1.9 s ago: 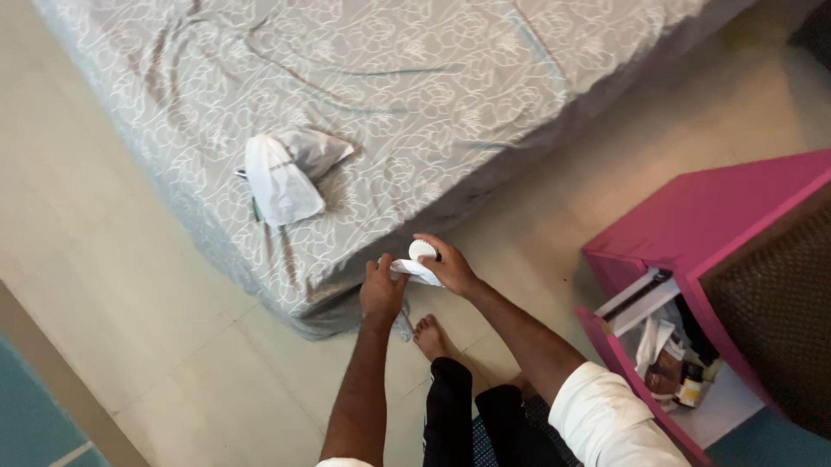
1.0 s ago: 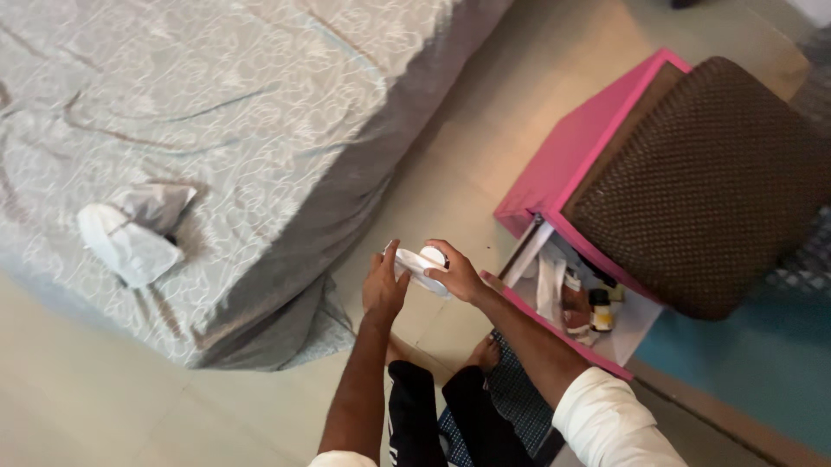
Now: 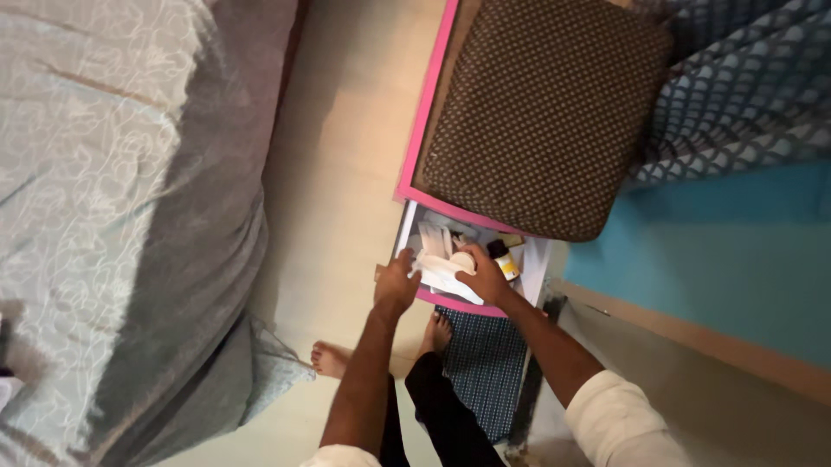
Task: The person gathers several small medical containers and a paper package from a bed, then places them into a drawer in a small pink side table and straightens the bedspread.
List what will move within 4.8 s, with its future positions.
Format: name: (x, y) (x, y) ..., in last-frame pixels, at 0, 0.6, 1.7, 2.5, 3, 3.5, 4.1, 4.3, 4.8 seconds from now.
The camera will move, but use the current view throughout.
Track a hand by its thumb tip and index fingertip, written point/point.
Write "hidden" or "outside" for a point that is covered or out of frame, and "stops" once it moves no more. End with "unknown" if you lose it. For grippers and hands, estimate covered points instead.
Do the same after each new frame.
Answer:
white paper packet with small round jar: (448, 274) (468, 279) (524, 255) stops
white printed plastic bag: outside outside outside outside outside outside outside outside (32, 332)
left hand: (418, 270)/(409, 248) (433, 276)/(425, 256) (374, 288)/(358, 266) (164, 347)/(127, 328) (57, 380)/(14, 376) outside (20, 357)/(31, 365) (18, 356)/(20, 368) (40, 340)/(52, 343)
right hand: (457, 275)/(459, 253) (481, 283)/(478, 250) (396, 265)/(409, 265) (156, 334)/(161, 305) (68, 355)/(64, 328) (28, 331)/outside (43, 339)/(37, 308) (45, 339)/(57, 322) (70, 330)/(80, 307)

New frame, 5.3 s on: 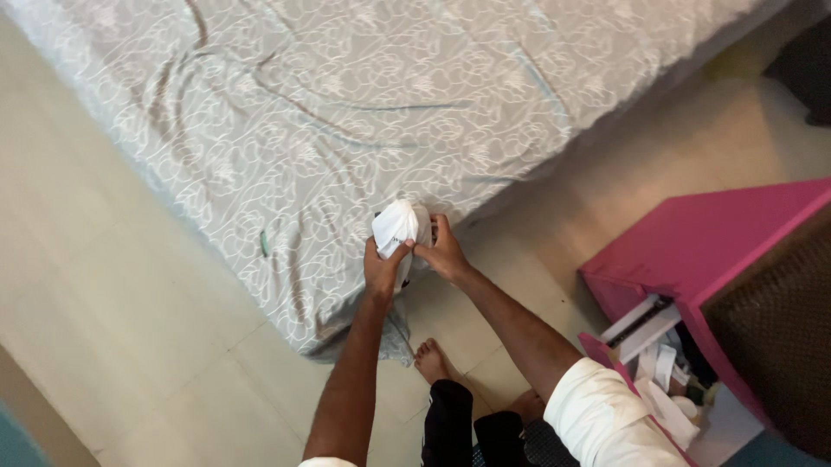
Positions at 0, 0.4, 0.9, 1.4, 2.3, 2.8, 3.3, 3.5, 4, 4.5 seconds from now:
white printed plastic bag: (403, 230) (457, 253) (521, 287) (587, 331) (663, 391) (664, 394) (657, 392) (644, 371) stops
left hand: (409, 241)/(390, 230) (446, 264)/(441, 250) (510, 295)/(506, 282) (586, 333)/(579, 318) (683, 402)/(668, 387) (690, 406)/(659, 375) (662, 412)/(645, 373) (665, 419)/(644, 380) (663, 407)/(640, 367) (538, 390)/(499, 348)
right hand: (412, 245)/(424, 218) (468, 272)/(482, 238) (537, 312)/(548, 281) (603, 357)/(614, 330) (676, 417)/(683, 400) (677, 427)/(696, 410) (674, 431)/(682, 416) (679, 437)/(692, 421) (679, 422)/(698, 390) (566, 410)/(579, 359)

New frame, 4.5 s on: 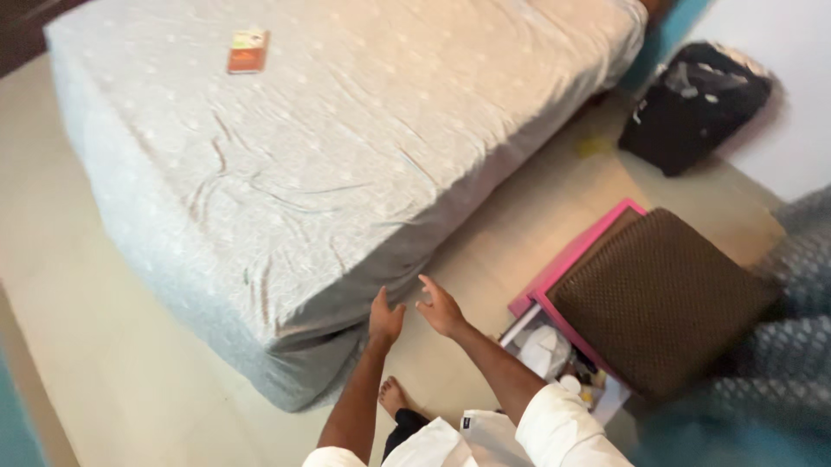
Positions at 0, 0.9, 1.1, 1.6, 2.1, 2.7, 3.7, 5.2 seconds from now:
left hand: (405, 299)/(382, 281) (309, 298)/(279, 283) (305, 313)/(275, 302) (293, 353)/(279, 344) (212, 377)/(193, 360) (158, 369)/(143, 352) (49, 270)/(44, 258) outside
right hand: (419, 305)/(424, 276) (328, 302)/(320, 268) (334, 320)/(316, 290) (311, 350)/(293, 320) (227, 373)/(221, 339) (157, 348)/(174, 319) (67, 237)/(96, 224) outside/(6, 131)

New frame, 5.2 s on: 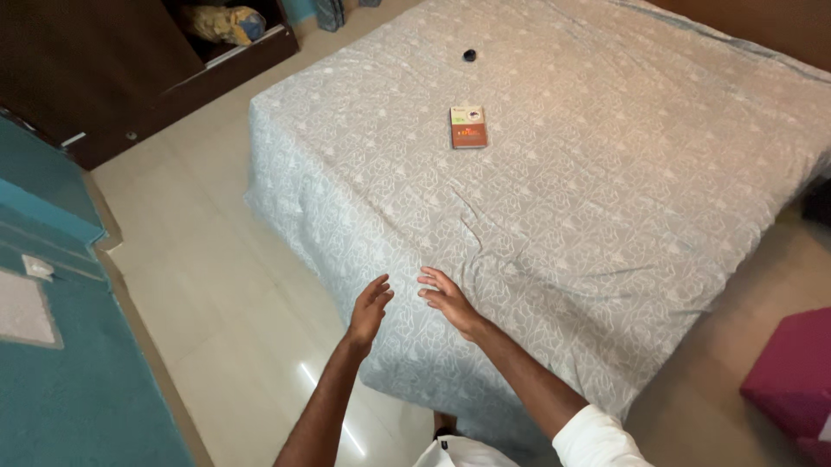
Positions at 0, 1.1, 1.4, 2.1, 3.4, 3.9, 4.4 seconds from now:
left hand: (389, 293)/(387, 276) (350, 194)/(356, 188) (345, 181)/(352, 173) (363, 158)/(370, 153) (427, 122)/(431, 127) (446, 135)/(449, 140) (458, 150)/(460, 150)
right hand: (423, 290)/(424, 269) (372, 188)/(382, 177) (369, 181)/(381, 171) (384, 158)/(394, 151) (447, 126)/(455, 121) (460, 134)/(467, 130) (468, 147)/(475, 141)

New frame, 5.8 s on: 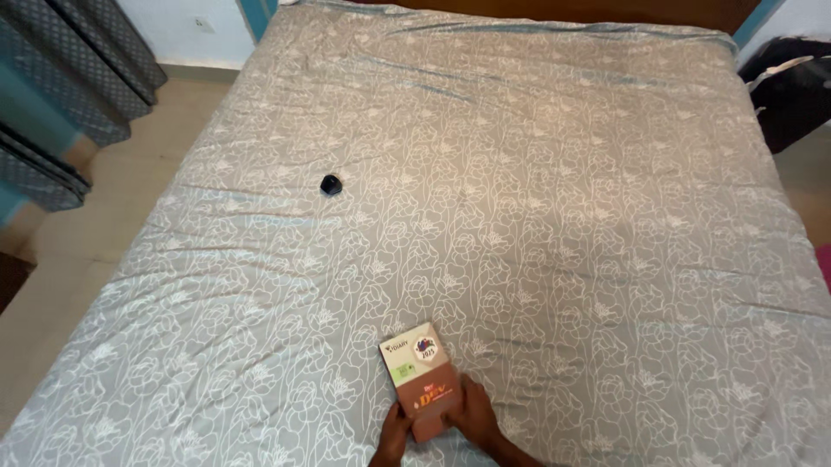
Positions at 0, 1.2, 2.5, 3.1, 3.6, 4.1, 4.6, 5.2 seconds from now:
brown and cream diary: (423, 380) outside outside outside outside outside outside outside
left hand: (416, 407)/(413, 388) outside outside outside outside outside outside outside
right hand: (445, 416)/(459, 377) outside outside outside outside outside outside outside

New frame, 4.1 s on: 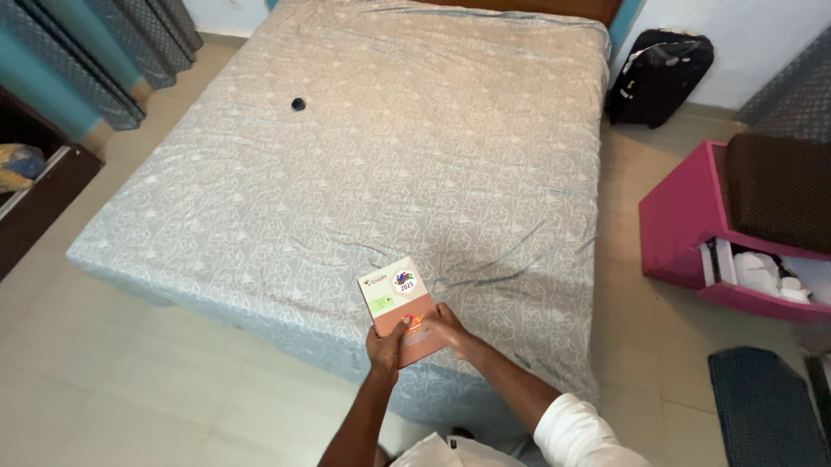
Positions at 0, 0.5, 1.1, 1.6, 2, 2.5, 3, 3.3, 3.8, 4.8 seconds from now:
brown and cream diary: (403, 310) (421, 317) (458, 362) (511, 361) (560, 349) (580, 333) (572, 302) (563, 289) (579, 278) (693, 285)
left hand: (406, 319)/(393, 317) (426, 327)/(410, 324) (458, 377)/(447, 371) (492, 377)/(492, 365) (543, 367)/(538, 352) (560, 344)/(558, 334) (554, 307)/(551, 301) (543, 295)/(541, 291) (569, 289)/(555, 280) (686, 302)/(661, 292)
right hand: (422, 321)/(426, 315) (437, 329)/(444, 321) (478, 378)/(483, 363) (533, 377)/(532, 362) (588, 364)/(583, 347) (603, 351)/(602, 337) (592, 319)/(592, 310) (586, 305)/(585, 294) (599, 294)/(599, 286) (718, 302)/(712, 294)

